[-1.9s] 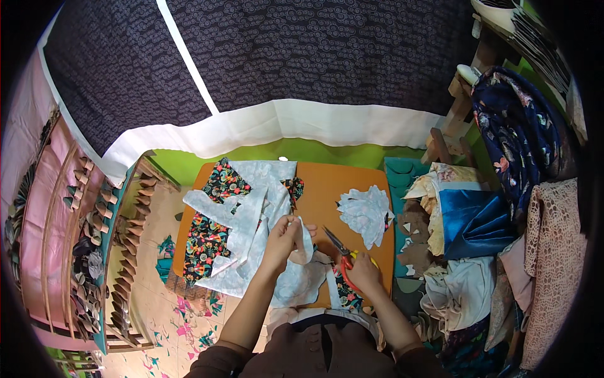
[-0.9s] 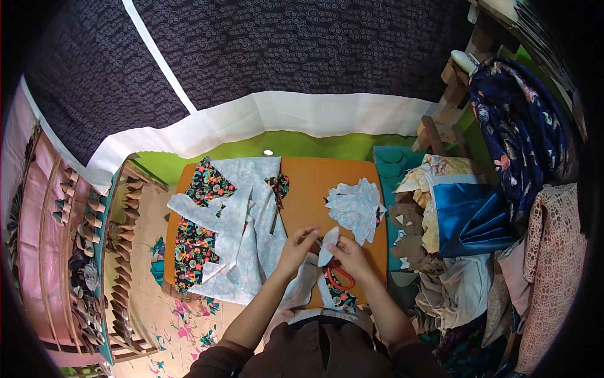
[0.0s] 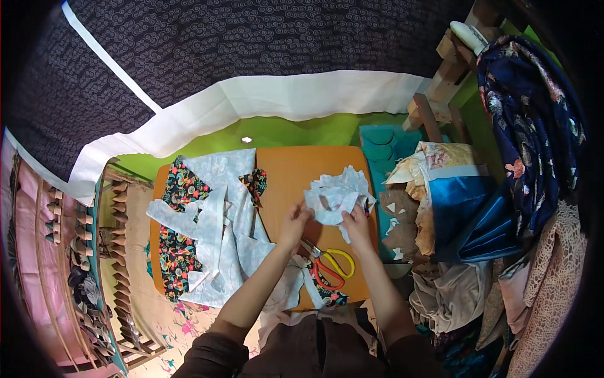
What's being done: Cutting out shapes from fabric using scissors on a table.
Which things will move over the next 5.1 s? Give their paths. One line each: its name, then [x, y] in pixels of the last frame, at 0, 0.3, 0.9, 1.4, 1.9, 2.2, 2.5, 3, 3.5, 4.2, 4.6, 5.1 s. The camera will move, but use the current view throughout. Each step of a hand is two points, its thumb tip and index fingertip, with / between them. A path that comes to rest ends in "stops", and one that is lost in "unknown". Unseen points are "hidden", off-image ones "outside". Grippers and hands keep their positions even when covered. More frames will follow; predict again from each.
large floral fabric sheet with light blue back: [219, 227] [219, 227] [219, 227] [220, 232] [205, 239] [215, 238] [216, 237] [217, 237] [212, 239] [217, 235] [214, 239] [210, 241]
left hand: [311, 212]/[314, 207] [284, 230]/[286, 218] [231, 274]/[232, 258] [211, 274]/[211, 262] [189, 271]/[192, 252] [189, 266]/[193, 260] [199, 276]/[205, 269] [187, 270]/[196, 267] [216, 287]/[206, 257] [215, 294]/[216, 290] [169, 246]/[173, 229] [206, 290]/[194, 260]
right hand: [342, 213]/[343, 202] [352, 224]/[355, 213] [261, 271]/[256, 267] [225, 267]/[221, 257] [196, 269]/[186, 263] [203, 299]/[199, 288] [214, 268]/[210, 267] [208, 258]/[207, 261] [174, 273]/[174, 251] [210, 297]/[212, 269] [212, 289]/[211, 280] [217, 263]/[209, 249]

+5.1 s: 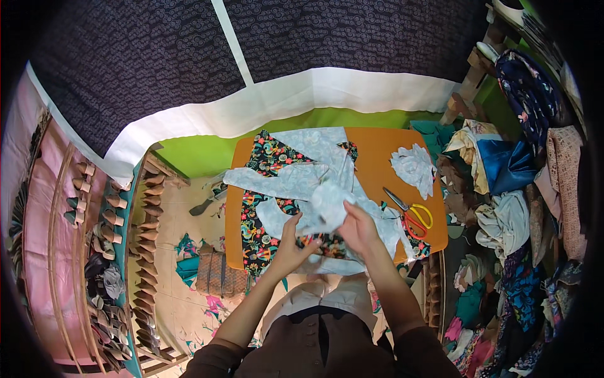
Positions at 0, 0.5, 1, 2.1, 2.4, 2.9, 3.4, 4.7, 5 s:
scissors with red and yellow handles: [408, 211] [408, 211] [408, 211] [408, 211] [408, 211] [408, 211] [408, 211] [425, 237] [405, 265]
large floral fabric sheet with light blue back: [313, 198] [315, 198] [313, 201] [320, 193] [322, 194] [334, 192] [328, 195] stops
left hand: [318, 242]/[300, 215] [291, 239]/[293, 230] [277, 258]/[280, 243] [349, 222]/[352, 223] [361, 220]/[357, 215] [355, 220]/[372, 211] [362, 226]/[365, 223] [380, 232]/[377, 236] [384, 235]/[377, 236]
right hand: [349, 200]/[334, 193] [282, 257]/[276, 247] [347, 262]/[347, 260] [372, 233]/[366, 222] [386, 229]/[382, 229] [388, 218]/[378, 212] [387, 230]/[382, 227] [419, 252]/[416, 245] [406, 289]/[399, 277]

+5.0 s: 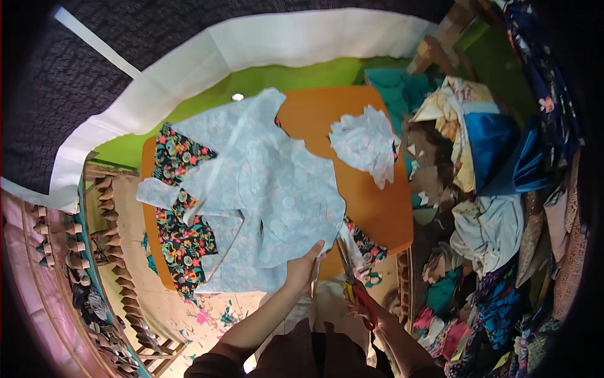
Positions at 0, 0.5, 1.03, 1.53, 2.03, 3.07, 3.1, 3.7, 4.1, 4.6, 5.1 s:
scissors with red and yellow handles: [351, 281] [334, 292] [327, 290] [323, 289] [321, 281] [323, 276] [323, 276] [325, 272] [326, 272] [344, 272] [360, 255]
large floral fabric sheet with light blue back: [247, 197] [248, 200] [245, 200] [246, 202] [247, 201] [248, 203] [248, 203] [249, 202] [248, 203] [241, 204] [240, 213]
left hand: [322, 245]/[316, 240] [317, 261]/[310, 254] [309, 261]/[306, 258] [310, 271]/[306, 267] [310, 274]/[306, 268] [308, 277]/[306, 283] [307, 277]/[306, 283] [308, 280]/[307, 281] [298, 278]/[297, 280] [291, 280]/[296, 287] [312, 250]/[321, 248]
right hand: [352, 310]/[348, 285] [332, 317]/[328, 290] [329, 300]/[322, 299] [326, 302]/[316, 295] [326, 295]/[308, 288] [331, 282]/[315, 292] [331, 283]/[315, 292] [334, 278]/[318, 285] [333, 280]/[318, 282] [350, 276]/[344, 280] [369, 258]/[373, 264]

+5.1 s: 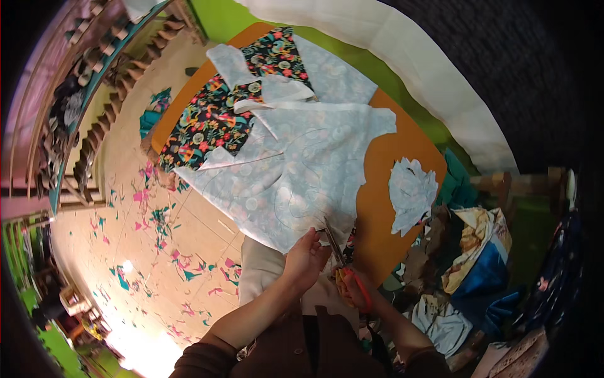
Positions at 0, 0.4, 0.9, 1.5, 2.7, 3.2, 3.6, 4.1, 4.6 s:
scissors with red and yellow handles: [343, 266] [342, 264] [340, 256] [340, 248] [335, 253] [321, 253] [318, 255] [314, 256] [305, 255]
left hand: [311, 229]/[318, 234] [316, 226]/[320, 236] [311, 231]/[315, 240] [310, 237]/[313, 245] [296, 228]/[304, 221] [294, 234]/[294, 230] [291, 239]/[292, 234] [285, 223]/[281, 216] [279, 224]/[274, 214]
right hand: [344, 275]/[339, 282] [343, 276]/[339, 273] [343, 269]/[339, 262] [343, 262]/[337, 255] [339, 267]/[332, 261] [324, 267]/[323, 261] [322, 264]/[314, 266] [317, 266]/[306, 265] [305, 268]/[299, 263]

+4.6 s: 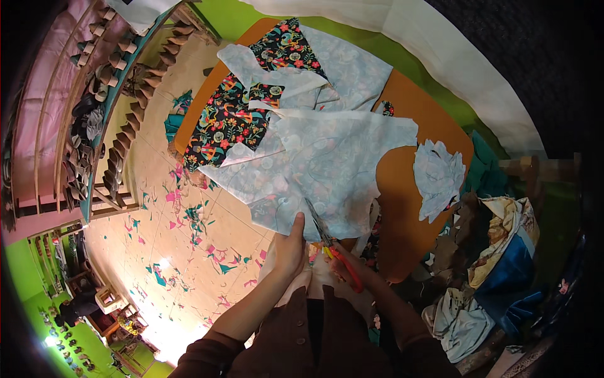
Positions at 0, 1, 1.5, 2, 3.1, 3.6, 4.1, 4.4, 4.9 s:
scissors with red and yellow handles: [329, 245] [329, 241] [326, 239] [324, 234] [323, 227] [314, 223] [323, 201] [363, 198] [434, 197]
left hand: [301, 215]/[298, 206] [301, 222]/[298, 213] [297, 221]/[297, 215] [302, 225]/[301, 220] [291, 232]/[290, 227] [280, 235]/[280, 230] [278, 219]/[283, 205] [289, 207]/[296, 191] [335, 227]/[347, 204]
right hand: [329, 258]/[324, 253] [331, 252]/[322, 240] [332, 245]/[318, 249] [332, 241]/[317, 238] [328, 234]/[321, 238] [318, 227]/[311, 234] [313, 210]/[308, 206] [333, 206]/[346, 187] [404, 198]/[418, 178]

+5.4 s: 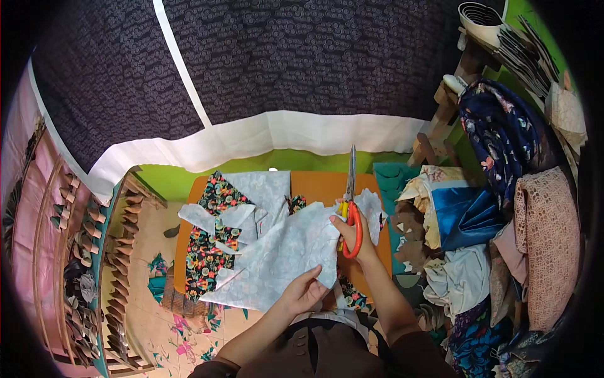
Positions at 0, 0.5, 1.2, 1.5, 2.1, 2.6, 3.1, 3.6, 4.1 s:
scissors with red and yellow handles: [349, 204] [356, 216] [356, 253] [367, 249] [371, 246] [376, 246] [379, 248] [380, 249] [376, 251]
large floral fabric sheet with light blue back: [264, 244] [260, 237] [273, 234] [277, 237] [282, 239] [285, 239] stops
left hand: [317, 268]/[329, 266] [305, 236]/[309, 235] [331, 211]/[326, 214] [347, 213]/[339, 215] [352, 213]/[346, 216] [353, 215]/[346, 216] [356, 223]/[347, 220] [358, 229]/[345, 221] [356, 221]/[342, 210]
right hand: [333, 219]/[339, 204] [347, 230]/[348, 213] [355, 262]/[342, 245] [373, 265]/[350, 237] [367, 251]/[353, 243] [374, 265]/[361, 245] [385, 267]/[362, 247] [388, 268]/[365, 252] [377, 268]/[364, 252]

